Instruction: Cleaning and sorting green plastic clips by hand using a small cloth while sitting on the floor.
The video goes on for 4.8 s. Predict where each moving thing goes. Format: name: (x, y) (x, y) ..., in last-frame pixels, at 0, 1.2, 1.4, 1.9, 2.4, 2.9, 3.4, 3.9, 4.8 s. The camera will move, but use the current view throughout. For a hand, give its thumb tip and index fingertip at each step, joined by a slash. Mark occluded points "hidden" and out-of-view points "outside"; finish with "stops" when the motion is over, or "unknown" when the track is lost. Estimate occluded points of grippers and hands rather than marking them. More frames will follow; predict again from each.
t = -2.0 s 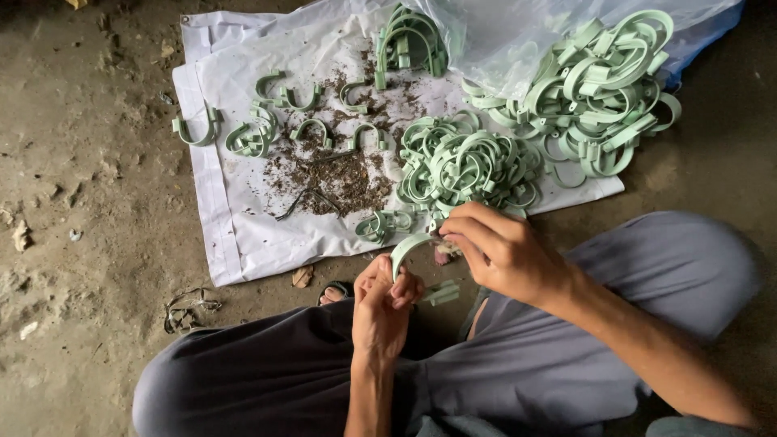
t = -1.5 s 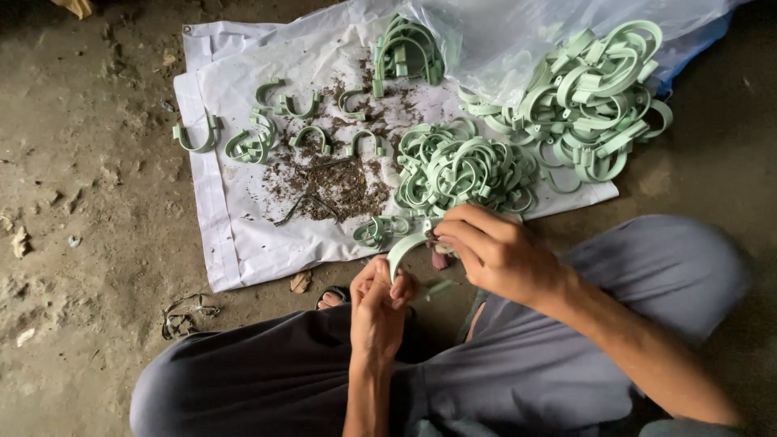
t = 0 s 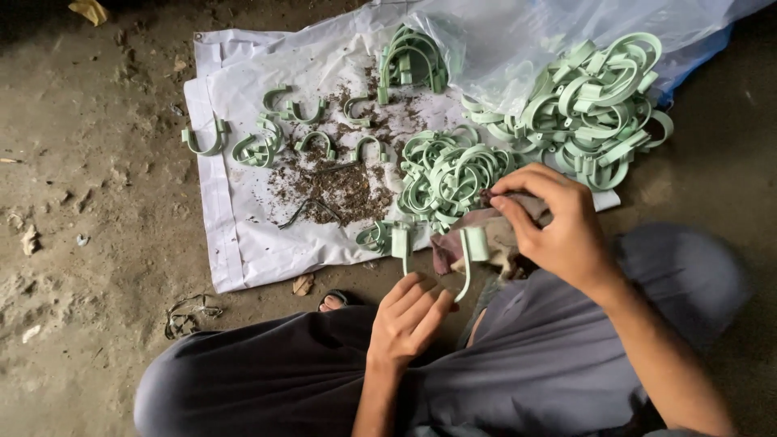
large green U-shaped plastic clip: (437, 265) (461, 264) (442, 242) (446, 244) (435, 238) (438, 254) (427, 253) stops
small brown and pink cloth: (488, 238) (453, 249) (471, 238) (470, 266) (462, 274) (457, 247) (455, 251) (453, 264) (467, 252)
left hand: (451, 299)/(450, 292) (465, 291)/(473, 296) (445, 281)/(453, 286) (446, 294)/(440, 283) (430, 285)/(429, 289) (437, 294)/(439, 313) (418, 287)/(429, 285) (417, 286)/(430, 290) (416, 288)/(425, 295)
right hand: (493, 202)/(491, 195) (449, 241)/(444, 234) (459, 239)/(449, 236) (439, 251)/(439, 244) (435, 257)/(432, 252) (444, 227)/(441, 217) (439, 248)/(427, 243) (446, 236)/(431, 230) (454, 236)/(449, 225)

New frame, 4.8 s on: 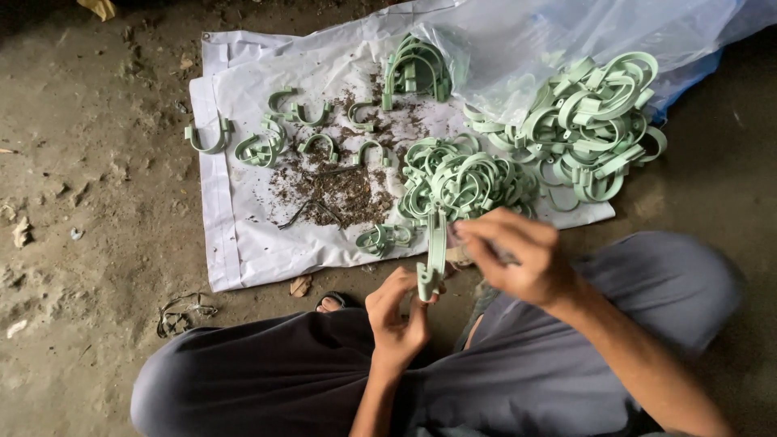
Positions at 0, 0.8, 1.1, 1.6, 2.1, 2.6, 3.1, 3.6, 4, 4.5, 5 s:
large green U-shaped plastic clip: (435, 255) (422, 276) (415, 271) (428, 273) (440, 269) (461, 254) (442, 256) (437, 255) (436, 257) (418, 255) (433, 247)
small brown and pink cloth: (476, 252) (478, 250) (501, 252) (488, 253) (506, 257) (498, 250) (502, 252) (497, 253) (487, 266) (461, 256) (476, 258)
left hand: (425, 287)/(434, 293) (397, 295)/(406, 308) (394, 290)/(386, 294) (403, 296)/(402, 296) (418, 284)/(420, 274) (456, 290)/(458, 288) (430, 291)/(450, 287) (422, 290)/(439, 300) (432, 289)/(448, 306) (433, 282)/(434, 278) (430, 276)/(441, 267)
right hand: (463, 236)/(460, 226) (478, 217)/(475, 210) (489, 237)/(486, 231) (474, 240)/(466, 230) (474, 270)/(454, 232) (462, 258)/(454, 217) (477, 249)/(483, 231) (474, 241)/(479, 222) (454, 253)/(455, 246) (474, 238)/(464, 238) (492, 241)/(451, 241)

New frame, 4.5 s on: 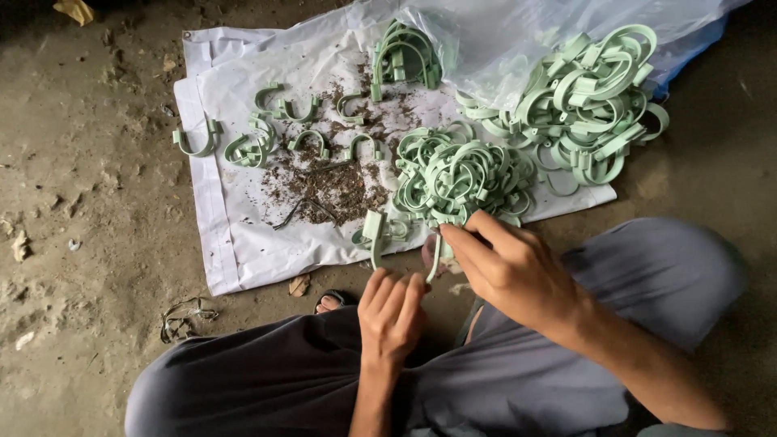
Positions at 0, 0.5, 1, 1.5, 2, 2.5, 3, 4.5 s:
large green U-shaped plastic clip: (403, 257) (418, 248) (438, 245) (442, 214) (685, 13) (636, 53) (627, 54) (627, 54)
small brown and pink cloth: (447, 257) (466, 257) (493, 283) (504, 276) (494, 277) (491, 256) (443, 253) (456, 321)
left hand: (421, 283)/(423, 279) (418, 277)/(429, 268) (394, 264)/(398, 253) (481, 297)/(480, 310) (497, 294)/(487, 305) (481, 281)/(489, 282) (455, 275)/(442, 260) (397, 318)/(411, 291)
right hand: (460, 237)/(449, 238) (482, 237)/(438, 240) (451, 282)/(464, 257) (483, 258)/(479, 247) (688, 41)/(692, 50) (598, 85)/(625, 78) (590, 93)/(623, 80) (438, 294)/(450, 295)

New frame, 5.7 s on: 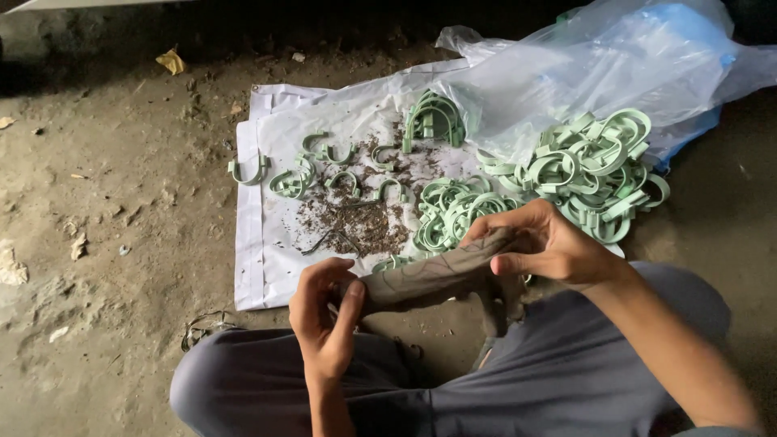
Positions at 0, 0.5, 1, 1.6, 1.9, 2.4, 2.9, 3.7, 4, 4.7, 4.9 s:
small brown and pink cloth: (443, 277) (449, 272) (431, 256) (410, 278) (403, 275) (474, 270) (499, 307) (491, 270) (475, 247) (464, 267) (462, 264)
small green U-shaped plastic clip: (342, 181) (342, 181) (342, 181) (342, 181) (342, 181) (342, 181) (342, 181) (392, 215) (447, 246) stops
left hand: (357, 282)/(350, 265) (435, 291)/(414, 272) (395, 264)/(394, 263) (398, 275)/(390, 276) (403, 278)/(378, 278) (234, 255)/(252, 255) (310, 238)/(305, 224) (362, 211)/(373, 228) (436, 275)/(437, 266) (447, 278)/(438, 273) (443, 280)/(433, 274)
right hand: (490, 272)/(468, 265) (449, 260)/(441, 270) (445, 251)/(450, 246) (436, 249)/(434, 230) (419, 283)/(429, 281) (585, 260)/(580, 224) (619, 265)/(609, 258) (504, 270)/(506, 238) (465, 235)/(464, 220) (443, 257)/(439, 247) (446, 265)/(433, 249)

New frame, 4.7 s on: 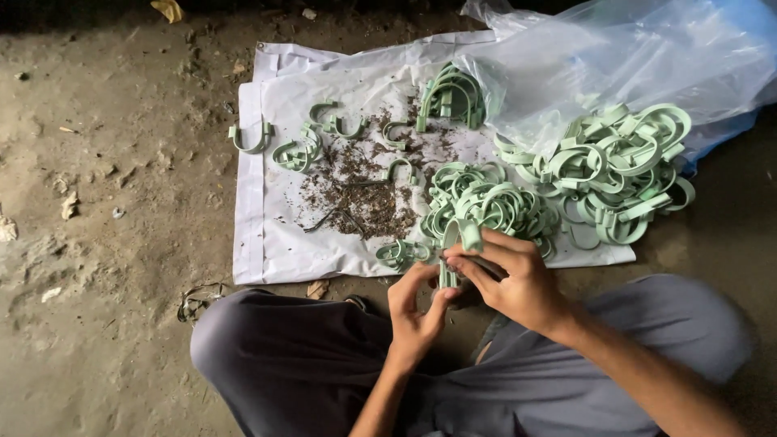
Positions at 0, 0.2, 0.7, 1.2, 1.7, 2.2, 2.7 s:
small brown and pink cloth: (474, 277) (471, 272) (475, 263) (496, 246) (475, 275) (474, 253) (485, 251)
small green U-shaped plastic clip: (456, 246) (451, 246) (459, 247) (447, 253) (445, 254) (444, 268) (440, 263)
left hand: (454, 285)/(444, 277) (450, 287)/(439, 278) (448, 292)/(440, 283) (445, 283)/(438, 291) (441, 286)/(439, 303) (434, 290)/(437, 282) (413, 296)/(434, 293)
right hand: (452, 264)/(449, 253) (454, 272)/(441, 253) (466, 262)/(449, 247) (457, 257)/(445, 243) (468, 257)/(447, 241) (456, 286)/(441, 271) (463, 267)/(438, 258)

